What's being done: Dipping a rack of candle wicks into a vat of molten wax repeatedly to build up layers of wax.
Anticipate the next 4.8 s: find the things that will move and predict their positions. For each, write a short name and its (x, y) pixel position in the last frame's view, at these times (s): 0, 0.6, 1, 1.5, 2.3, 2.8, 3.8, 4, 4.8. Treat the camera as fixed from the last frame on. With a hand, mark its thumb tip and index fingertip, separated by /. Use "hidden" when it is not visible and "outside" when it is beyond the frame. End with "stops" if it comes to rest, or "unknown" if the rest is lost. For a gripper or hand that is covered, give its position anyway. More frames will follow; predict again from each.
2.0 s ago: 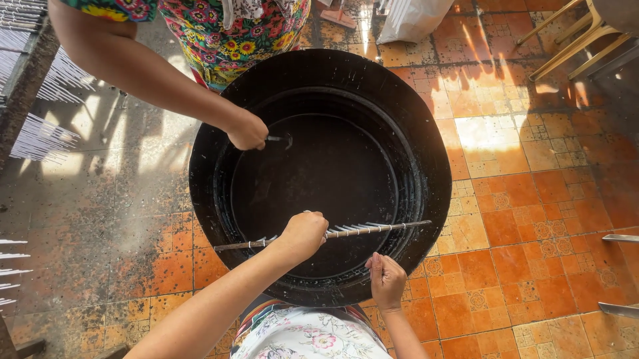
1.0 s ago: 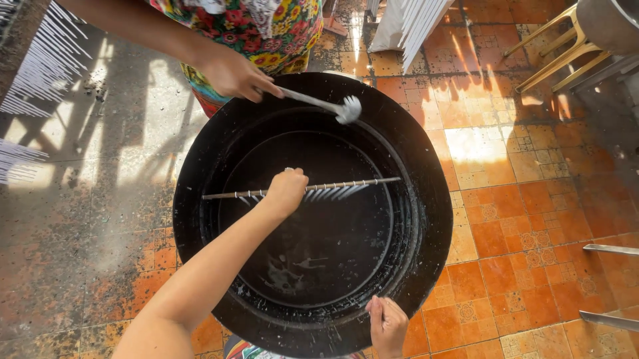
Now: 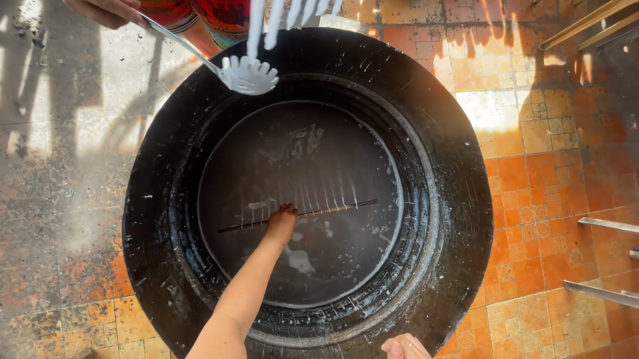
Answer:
wooden rod with hanging white candle wicks: (302, 214) (302, 211) (306, 234) outside outside outside outside (385, 356) (297, 168)
left hand: (285, 222)/(293, 215) (284, 215)/(288, 218) (290, 231)/(285, 242) outside outside outside outside (368, 354)/(366, 341) (277, 174)/(282, 177)
right hand: (396, 339)/(385, 355) (395, 348)/(381, 358) (392, 333)/(386, 345) outside outside outside outside outside (376, 331)/(379, 312)

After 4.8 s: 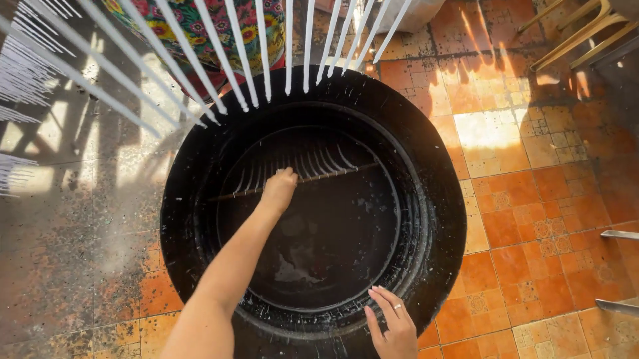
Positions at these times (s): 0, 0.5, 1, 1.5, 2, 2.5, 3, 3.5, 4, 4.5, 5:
wooden rod with hanging white candle wicks: (302, 181) (303, 216) (300, 216) (298, 186) (316, 204) (355, 283) (370, 306) (366, 319) (352, 318) (356, 323) (360, 316)
left hand: (285, 186)/(289, 188) (288, 225)/(297, 218) (287, 224)/(292, 220) (289, 191)/(286, 192) (307, 211)/(297, 208) (343, 268)/(328, 277) (350, 300)/(342, 278) (337, 319)/(330, 300) (296, 323)/(291, 299) (265, 333)/(264, 304) outside
right hand: (368, 307)/(370, 291) (374, 305)/(370, 296) (372, 307)/(368, 299) (368, 315)/(366, 307) (432, 258)/(437, 239) (431, 313)/(421, 299) (462, 321)/(435, 311) (452, 329)/(427, 317) (440, 331)/(414, 318) (445, 334)/(422, 322) (453, 328)/(430, 319)

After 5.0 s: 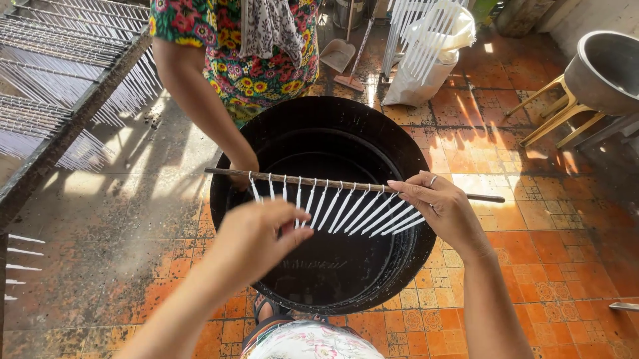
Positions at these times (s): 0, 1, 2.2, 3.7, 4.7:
wooden rod with hanging white candle wicks: (349, 185) (331, 191) (331, 207) (322, 239) (313, 199)
left hand: (309, 231)/(310, 219) (291, 255)/(281, 220) (309, 215)/(312, 216) (312, 240)/(309, 241) (304, 199)/(303, 200)
right hand: (404, 194)/(389, 184) (385, 197)/(371, 190) (375, 211)/(362, 203) (346, 272)/(340, 278) (357, 263)/(351, 273)

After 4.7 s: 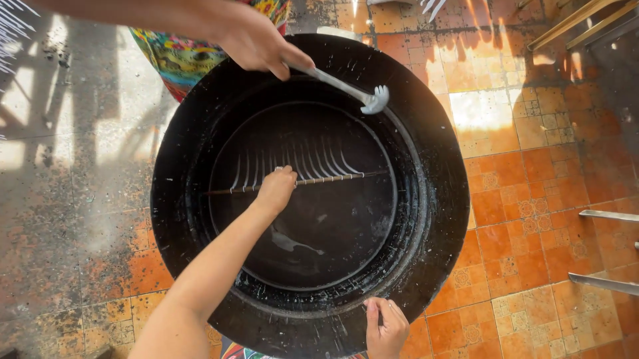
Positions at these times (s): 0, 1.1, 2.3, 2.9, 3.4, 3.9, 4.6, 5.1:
wooden rod with hanging white candle wicks: (302, 182) (303, 199) (376, 341) (357, 298) (346, 276) (346, 290) (337, 254) (308, 162)
left hand: (290, 184)/(290, 187) (292, 201)/(289, 204) (355, 344)/(350, 332) (294, 297)/(294, 294) (298, 301)/(301, 299) (345, 331)/(347, 338) (323, 262)/(323, 258) (290, 164)/(292, 171)
right hand: (374, 300)/(365, 304) (367, 300)/(359, 300) (425, 342)/(409, 340) (405, 304)/(397, 298) (388, 282)/(377, 274) (380, 292)/(376, 287) (358, 295)/(357, 278) (363, 308)/(362, 288)

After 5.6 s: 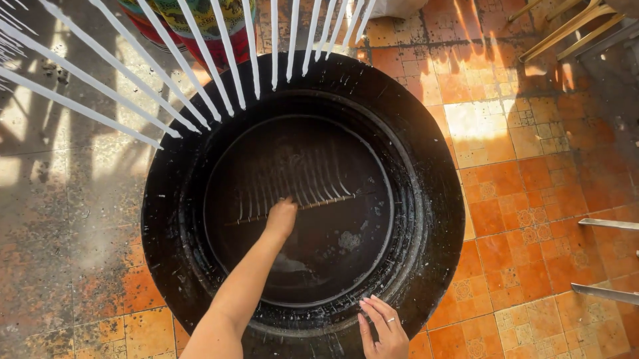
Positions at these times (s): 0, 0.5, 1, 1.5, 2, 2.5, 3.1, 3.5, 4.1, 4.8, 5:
wooden rod with hanging white candle wicks: (302, 207) (301, 202) (314, 212) (361, 319) (357, 336) (346, 329) (346, 320) (350, 319) (353, 333) (351, 326) (343, 312)
left hand: (288, 213)/(292, 211) (290, 207)/(288, 210) (304, 222)/(302, 216) (341, 319)/(341, 315) (335, 336)/(339, 330) (327, 332)/(329, 323) (335, 324)/(335, 311) (338, 322)/(336, 308) (344, 338)/(341, 327) (335, 329)/(332, 322) (329, 319)/(327, 314)
right hand: (360, 314)/(360, 302) (359, 317)/(360, 306) (390, 308)/(392, 291) (475, 334)/(475, 307) (483, 345)/(472, 328) (465, 333)/(458, 318) (405, 328)/(399, 316) (388, 333)/(382, 315) (398, 338)/(387, 333) (399, 331)/(391, 324) (404, 324)/(404, 313)

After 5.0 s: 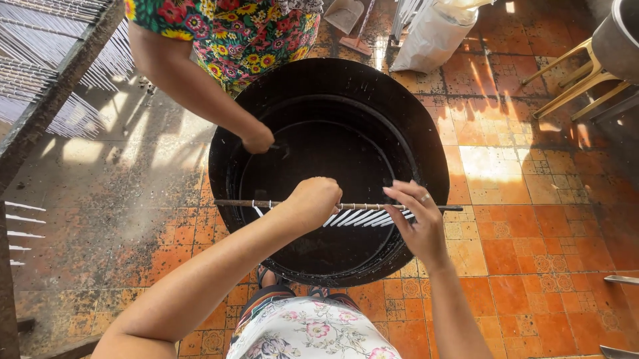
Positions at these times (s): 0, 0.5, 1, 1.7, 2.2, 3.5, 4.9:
wooden rod with hanging white candle wicks: (343, 206) (333, 225) (328, 201) (321, 160) (322, 202) (347, 169) (368, 167)
left hand: (333, 210)/(332, 207) (321, 227)/(321, 228) (318, 200)/(316, 204) (303, 167)/(311, 164) (307, 207)/(315, 204) (334, 174)/(331, 171) (329, 163)/(331, 153)
right hand: (385, 206)/(384, 191) (341, 269)/(340, 267) (344, 256)/(347, 272) (348, 253)/(348, 259) (351, 254)/(351, 265) (374, 177)/(370, 162) (405, 173)/(402, 166)

